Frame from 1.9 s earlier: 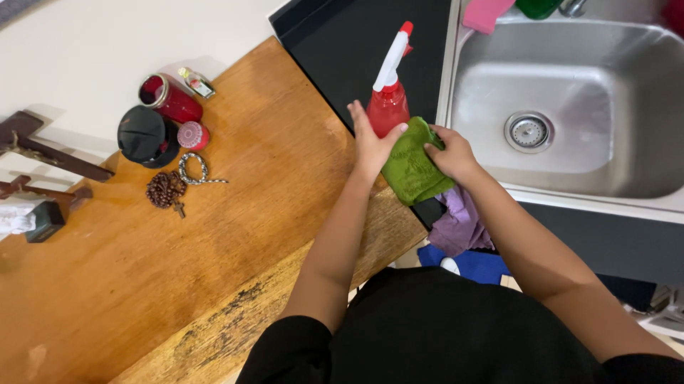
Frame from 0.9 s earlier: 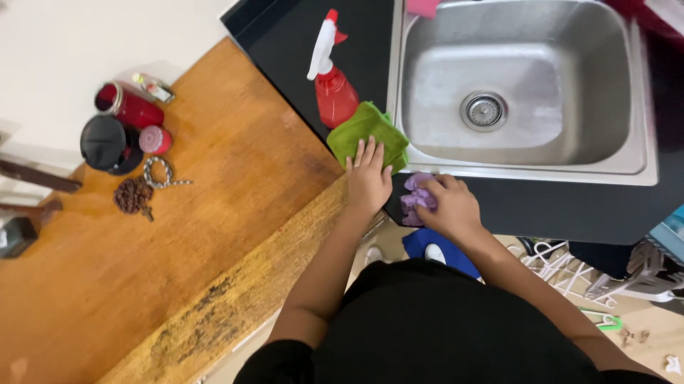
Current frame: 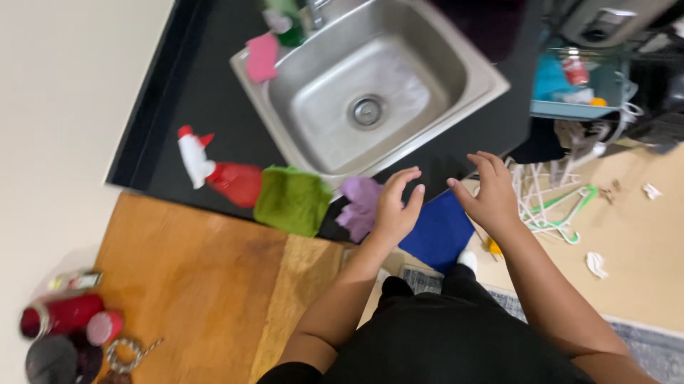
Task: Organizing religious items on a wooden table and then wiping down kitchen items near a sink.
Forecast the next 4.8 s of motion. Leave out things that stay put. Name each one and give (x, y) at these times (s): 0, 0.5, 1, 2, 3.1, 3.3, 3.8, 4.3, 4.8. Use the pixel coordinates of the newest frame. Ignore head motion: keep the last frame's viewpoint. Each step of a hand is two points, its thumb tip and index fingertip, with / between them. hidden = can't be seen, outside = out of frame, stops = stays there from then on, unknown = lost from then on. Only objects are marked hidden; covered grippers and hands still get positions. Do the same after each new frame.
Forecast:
purple cloth: (359, 207) (359, 207) (359, 207) (366, 196) (423, 164) (435, 140) (477, 110) (474, 132) (467, 93)
left hand: (422, 186)/(422, 173) (604, 158)/(615, 152) outside (445, 182)/(422, 176) (410, 173)/(417, 145) (471, 147)/(479, 123) (394, 144)/(413, 130) (356, 86)/(367, 84) (382, 108)/(386, 95)
right hand: (450, 183)/(470, 158) (645, 163)/(680, 139) outside (489, 186)/(485, 176) (469, 168)/(500, 111) (513, 131)/(514, 113) (639, 48)/(626, 26) (661, 66)/(658, 50) (640, 23)/(578, 50)

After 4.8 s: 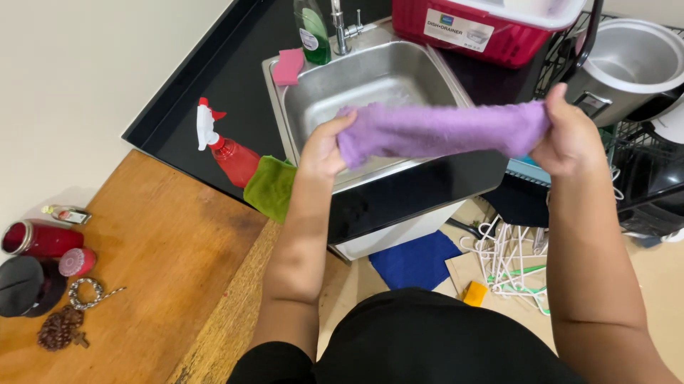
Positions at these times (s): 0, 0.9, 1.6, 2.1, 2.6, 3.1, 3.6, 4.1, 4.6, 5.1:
purple cloth: (444, 131) (434, 173) (431, 160) (441, 166) (440, 165) (408, 173) (397, 193) (395, 186) (392, 184) (388, 191)
left hand: (353, 119)/(360, 110) (327, 117)/(332, 129) (408, 147)/(428, 114) (417, 133)/(383, 105) (397, 142)/(396, 128) (377, 200)/(379, 186) (375, 188)/(370, 184) (393, 186)/(389, 168) (372, 190)/(352, 181) (373, 182)/(371, 181)
right hand: (565, 87)/(524, 104) (585, 98)/(548, 133) (451, 154)/(440, 136) (492, 128)/(469, 120) (504, 120)/(491, 118) (462, 186)/(450, 172) (428, 187)/(427, 186) (400, 190)/(398, 169) (412, 193)/(421, 179) (408, 206)/(412, 207)

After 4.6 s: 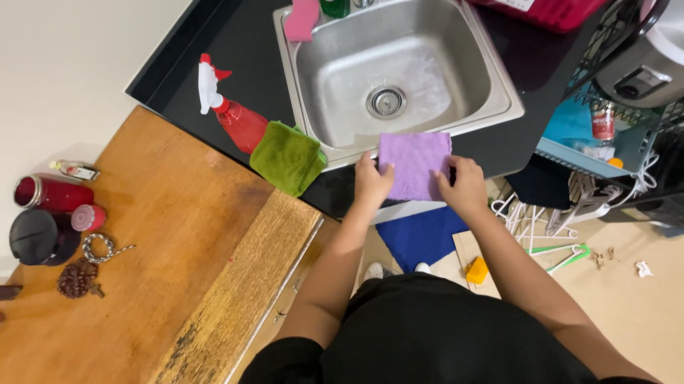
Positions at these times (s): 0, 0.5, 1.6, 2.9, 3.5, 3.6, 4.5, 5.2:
purple cloth: (415, 165) (410, 174) (475, 184) (659, 186) (661, 192) (676, 187) outside outside
left hand: (393, 168)/(371, 155) (395, 163)/(392, 160) (456, 179)/(463, 144) outside/(674, 141) (675, 105)/(660, 96) (679, 94)/(663, 99) outside outside
right hand: (436, 176)/(449, 161) (430, 189)/(434, 191) (506, 200)/(509, 201) outside/(670, 175) outside/(675, 187) outside outside outside

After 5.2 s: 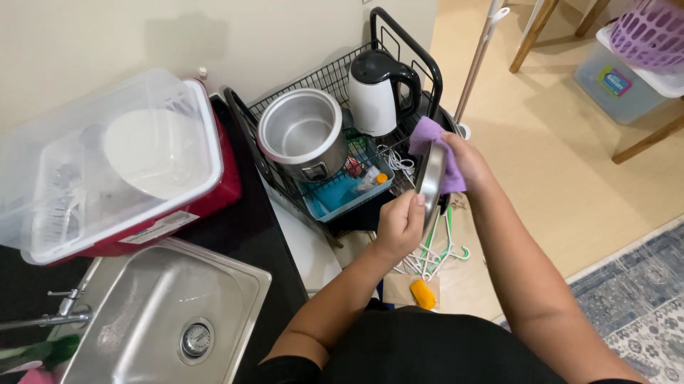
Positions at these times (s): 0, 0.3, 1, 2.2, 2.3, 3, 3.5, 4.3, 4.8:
purple cloth: (436, 149) (431, 180) (408, 138) (408, 194) (410, 192) (403, 146) (400, 184) (403, 164) (319, 226)
steel rice cooker lid: (431, 183) (396, 165) (405, 175) (408, 166) (420, 166) (412, 163) (398, 161) (347, 179) (241, 239)
left hand: (417, 195)/(420, 219) (370, 157)/(387, 166) (380, 148)/(393, 160) (367, 151)/(391, 160) (359, 151)/(382, 160) (372, 149)/(375, 134) (363, 148)/(366, 135) (310, 178)/(311, 166) (212, 252)/(210, 242)
right hand: (435, 134)/(430, 141) (436, 163)/(427, 165) (401, 117)/(403, 108) (410, 202)/(406, 184) (417, 199)/(408, 183) (397, 154)/(411, 130) (411, 196)/(403, 178) (412, 144)/(414, 138) (289, 212)/(299, 208)

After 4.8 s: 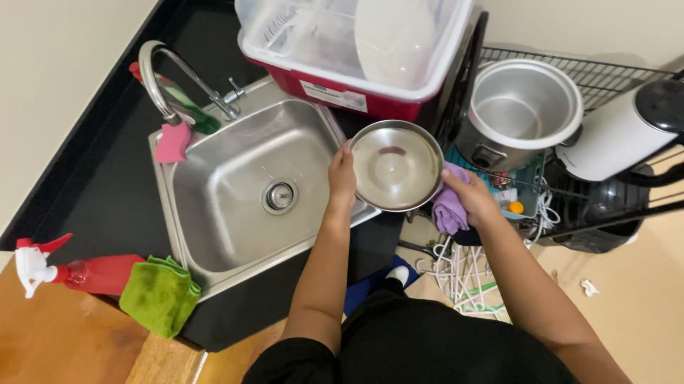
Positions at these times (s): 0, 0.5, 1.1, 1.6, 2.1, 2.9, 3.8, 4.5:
purple cloth: (450, 203) (422, 199) (501, 195) (565, 249) (529, 182) (653, 283) (636, 376) (675, 296)
steel rice cooker lid: (394, 165) (372, 157) (343, 229) stops
rice cooker inner pot: (525, 103) (525, 103) (525, 103) (496, 93) (492, 99) (669, 299) (641, 319) (614, 327)
left hand: (349, 150)/(352, 140) (332, 145)/(330, 140) (483, 146)/(484, 132) (535, 137)/(515, 130) (513, 127)/(506, 127) (633, 287)/(589, 291) (598, 254)/(603, 261) (624, 291)/(609, 301)
right hand: (438, 171)/(444, 172) (405, 181)/(416, 175) (522, 166)/(511, 167) (604, 240)/(583, 232) (562, 166)/(542, 165) (605, 292)/(657, 275) outside (614, 291)/(636, 269)

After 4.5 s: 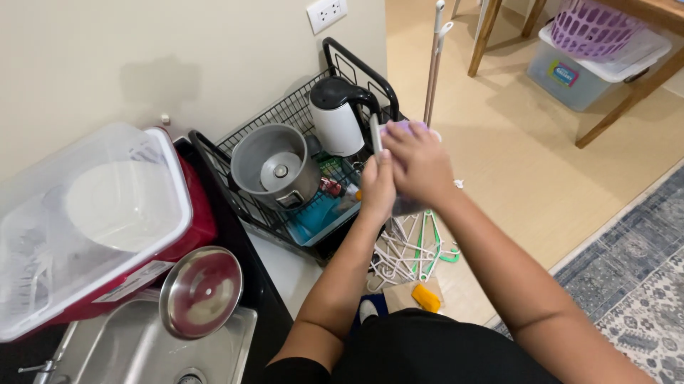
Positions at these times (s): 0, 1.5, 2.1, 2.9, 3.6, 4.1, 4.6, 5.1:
purple cloth: (404, 129) (405, 173) (433, 190) (440, 120) (398, 135) (436, 170) (408, 153) (443, 146)
rice cooker inner pot: (406, 171) (351, 129) (378, 147) (401, 170) (405, 196) (374, 175) (401, 203) (391, 188)
left hand: (388, 150)/(397, 161) (285, 145)/(305, 133) (325, 168)/(339, 157) (326, 160)/(346, 160) (372, 172)/(373, 180) (302, 182)/(325, 175) (391, 162)/(381, 166) (330, 158)/(336, 159)
right hand: (387, 155)/(380, 135) (418, 154)/(415, 147) (433, 144)/(415, 143) (456, 115)/(446, 110) (394, 132)/(388, 131) (431, 136)/(431, 130) (401, 162)/(388, 142) (425, 146)/(424, 120)

